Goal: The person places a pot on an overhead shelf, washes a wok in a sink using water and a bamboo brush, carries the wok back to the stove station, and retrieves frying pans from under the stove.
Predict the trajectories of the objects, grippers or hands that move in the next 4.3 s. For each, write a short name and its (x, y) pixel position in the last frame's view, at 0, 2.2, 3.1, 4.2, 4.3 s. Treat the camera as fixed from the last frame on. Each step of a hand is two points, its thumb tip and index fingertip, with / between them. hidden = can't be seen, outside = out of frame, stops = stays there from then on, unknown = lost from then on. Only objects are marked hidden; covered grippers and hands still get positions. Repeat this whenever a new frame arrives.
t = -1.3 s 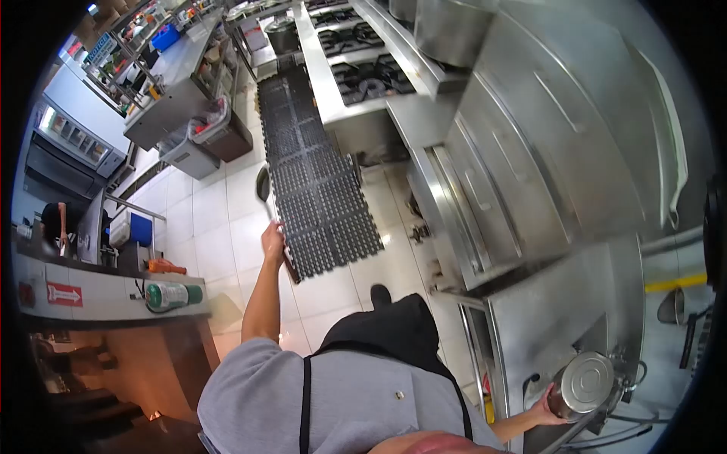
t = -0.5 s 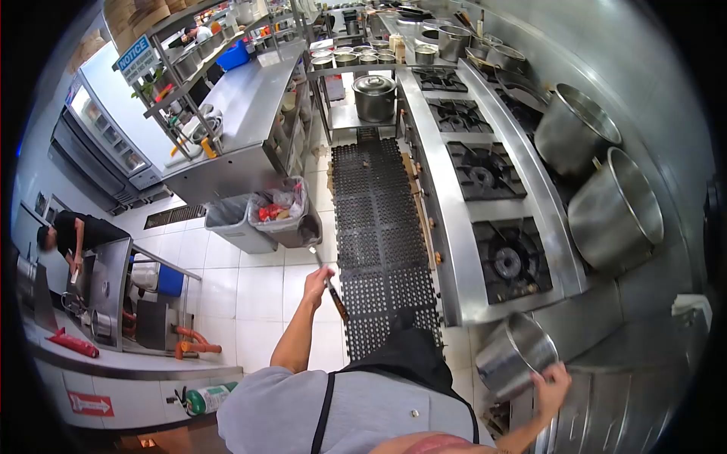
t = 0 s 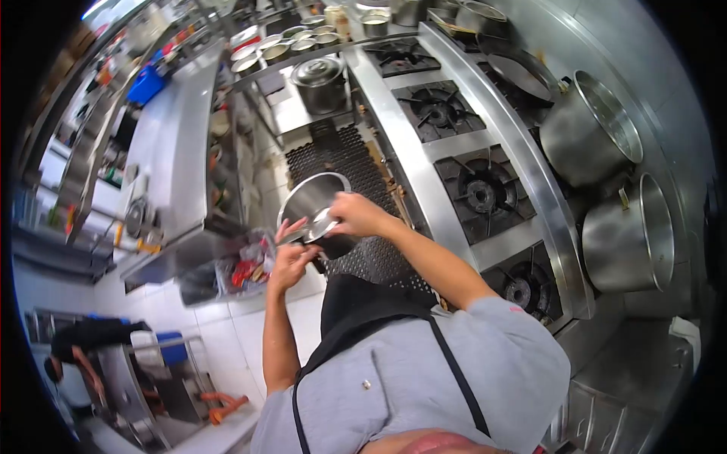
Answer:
stainless steel pot: (317, 216) (260, 131) (174, 336) hidden hidden
left hand: (317, 250)/(318, 247) (261, 131)/(260, 136) (188, 357)/(184, 349) outside outside
right hand: (330, 236)/(340, 223) (351, 11)/(353, 10) (172, 307)/(176, 323) (62, 375)/(62, 378) unknown

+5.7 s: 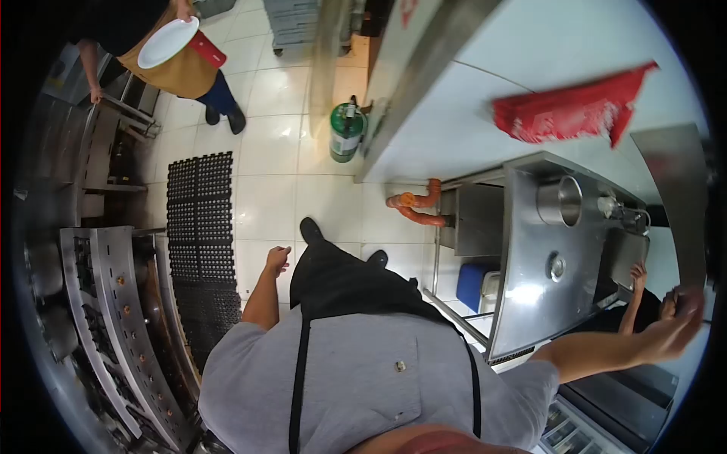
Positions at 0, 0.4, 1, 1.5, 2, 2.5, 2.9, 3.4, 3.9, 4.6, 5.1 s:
left hand: (290, 247)/(288, 252) (277, 171)/(272, 173) (231, 85)/(228, 92) (193, 40)/(194, 49) (120, 42)/(125, 41) (95, 44)/(96, 44) (96, 45)/(96, 45) unknown
right hand: (694, 306)/(699, 293) (399, 288)/(407, 280) (323, 76)/(332, 78) (268, 35)/(276, 37) outside outside unknown

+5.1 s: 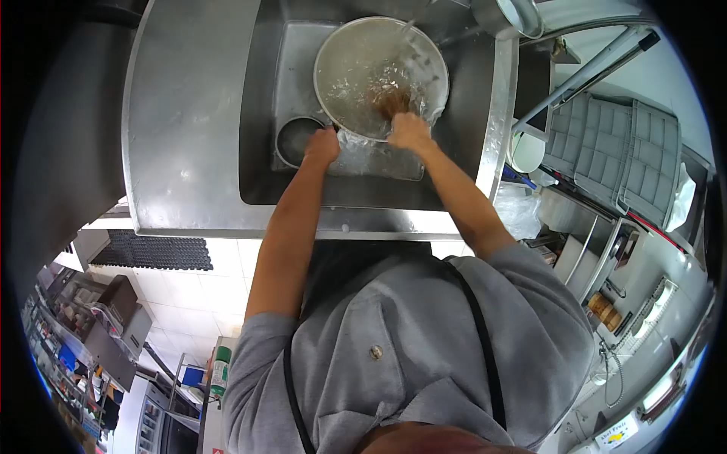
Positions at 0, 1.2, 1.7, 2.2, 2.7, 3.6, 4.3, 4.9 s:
metal wok with dark handle: (381, 78) (379, 78) (384, 84) (369, 102) (385, 64) (404, 64) stops
bamboo wok brush: (395, 107) (362, 81) (373, 121) (497, 108) (492, 119) hidden (406, 15) (387, 15)
left hand: (331, 138)/(328, 133) (334, 148)/(330, 138) (343, 144)/(332, 136) (385, 34)/(362, 16) outside (413, 28)/(403, 2) (405, 2)/outside (382, 18)/outside
right hand: (393, 136)/(399, 124) (379, 119)/(379, 101) (402, 159)/(394, 130) (502, 162)/(509, 127) (500, 170)/(505, 137) (416, 20)/(413, 7) (355, 107)/(357, 90) (339, 107)/(344, 102)

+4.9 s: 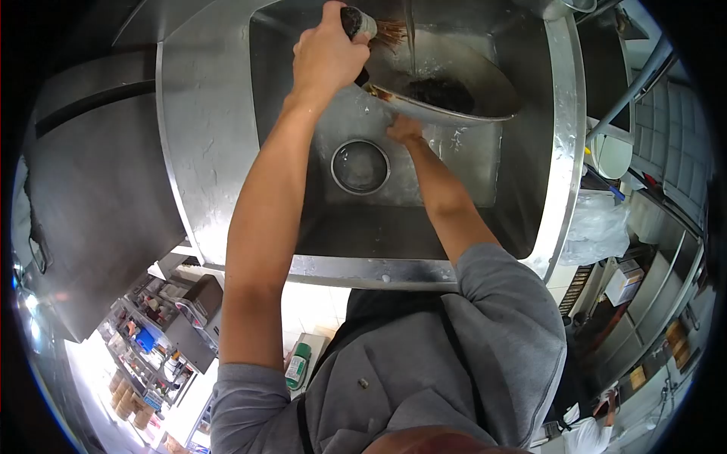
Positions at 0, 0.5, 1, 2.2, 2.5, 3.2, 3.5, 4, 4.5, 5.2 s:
metal wok with dark handle: (437, 79) (456, 77) (462, 88) (464, 118) (450, 113) (452, 117) (465, 149) (418, 103) (419, 98) (424, 94)
bamboo wok brush: (376, 28) (386, 31) (394, 36) (394, 58) (386, 62) (408, 69) (413, 132) (398, 101) (437, 118) (425, 108)
small white food scrap: hidden hidden hidden (422, 142) (518, 300) hidden hidden hidden hidden hidden
left hand: (369, 35)/(344, 8) (373, 40)/(350, 15) (379, 45)/(357, 17) (376, 59)/(351, 20) (372, 56)/(346, 16) (389, 76)/(351, 37) (397, 161)/(382, 136) (389, 177)/(371, 152) (374, 171)/(376, 160) (380, 170)/(377, 159)
right hand: (391, 127)/(397, 119) (395, 111)/(401, 102) (389, 112)/(399, 102) (417, 165)/(418, 167) (503, 304)/(501, 293) (533, 356)/(533, 355) (551, 292)/(557, 283) (396, 134)/(416, 108) (446, 181)/(455, 166) (436, 137)/(449, 123)

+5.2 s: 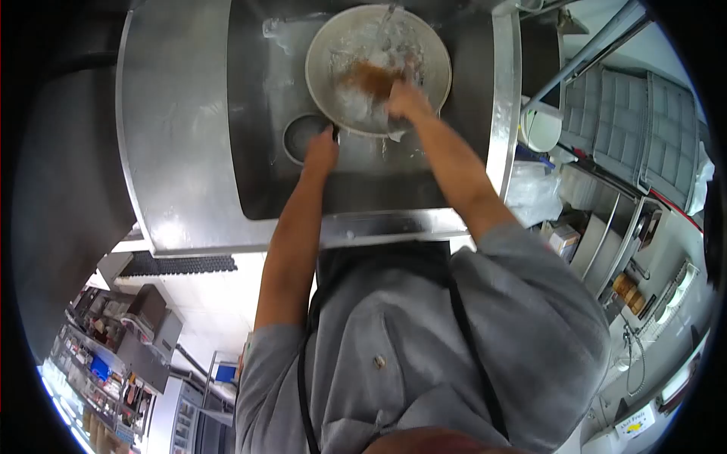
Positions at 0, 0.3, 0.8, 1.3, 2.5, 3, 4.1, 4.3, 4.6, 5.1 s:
metal wok with dark handle: (378, 70) (376, 73) (378, 68) (376, 71) (373, 71) (378, 70) (377, 75) (375, 76) (375, 77) (371, 86)
bamboo wok brush: (378, 83) (400, 58) (392, 87) (366, 100) (369, 48) (396, 85) (386, 106) (358, 61) (335, 106) (352, 139)
left hand: (333, 139)/(330, 130) (357, 43)/(355, 43) (334, 148)/(323, 136) (328, 138)/(324, 135) (323, 141)/(319, 136) (326, 144)/(322, 136) (324, 146)/(321, 139) stops
right hand: (388, 107)/(398, 96) (416, 83)/(423, 67) (393, 123)/(396, 119) (370, 125)/(374, 109) (361, 105)/(367, 89) (382, 125)/(388, 111) (364, 145)/(371, 128) (357, 98)/(362, 90) (351, 135)/(353, 123) (392, 168)/(386, 155)

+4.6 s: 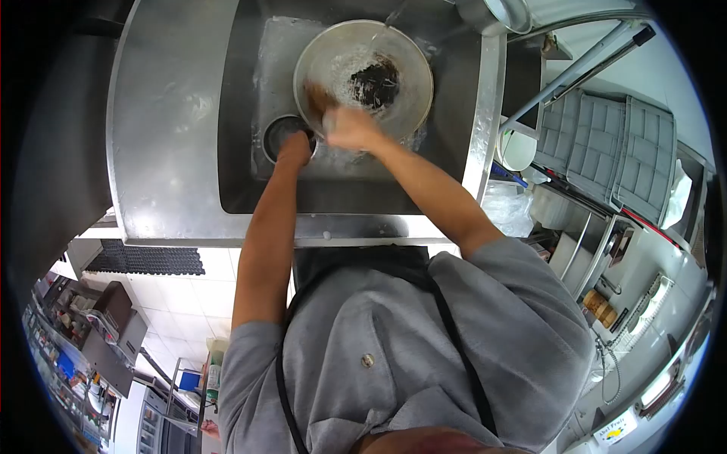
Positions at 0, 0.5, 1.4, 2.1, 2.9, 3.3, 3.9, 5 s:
metal wok with dark handle: (363, 84) (360, 91) (361, 107) (362, 105) (334, 89) (335, 81) (348, 86) (347, 87)
bamboo wok brush: (324, 107) (336, 140) (407, 154) (343, 89) (353, 74) (344, 88) (347, 91) hidden
left hand: (303, 147)/(300, 142) (301, 146)/(298, 141) (303, 159)/(295, 148) (294, 148)/(293, 145) (299, 144)/(299, 143) (310, 133)/(308, 133) (319, 142)/(317, 141) (316, 155)/(312, 147)
right hand: (336, 136)/(339, 126) (373, 172)/(368, 160) (434, 174)/(430, 166) (373, 134)/(381, 119) (366, 112)/(365, 81) (355, 114)/(354, 94) (350, 120)/(363, 113) (386, 142)/(386, 132)

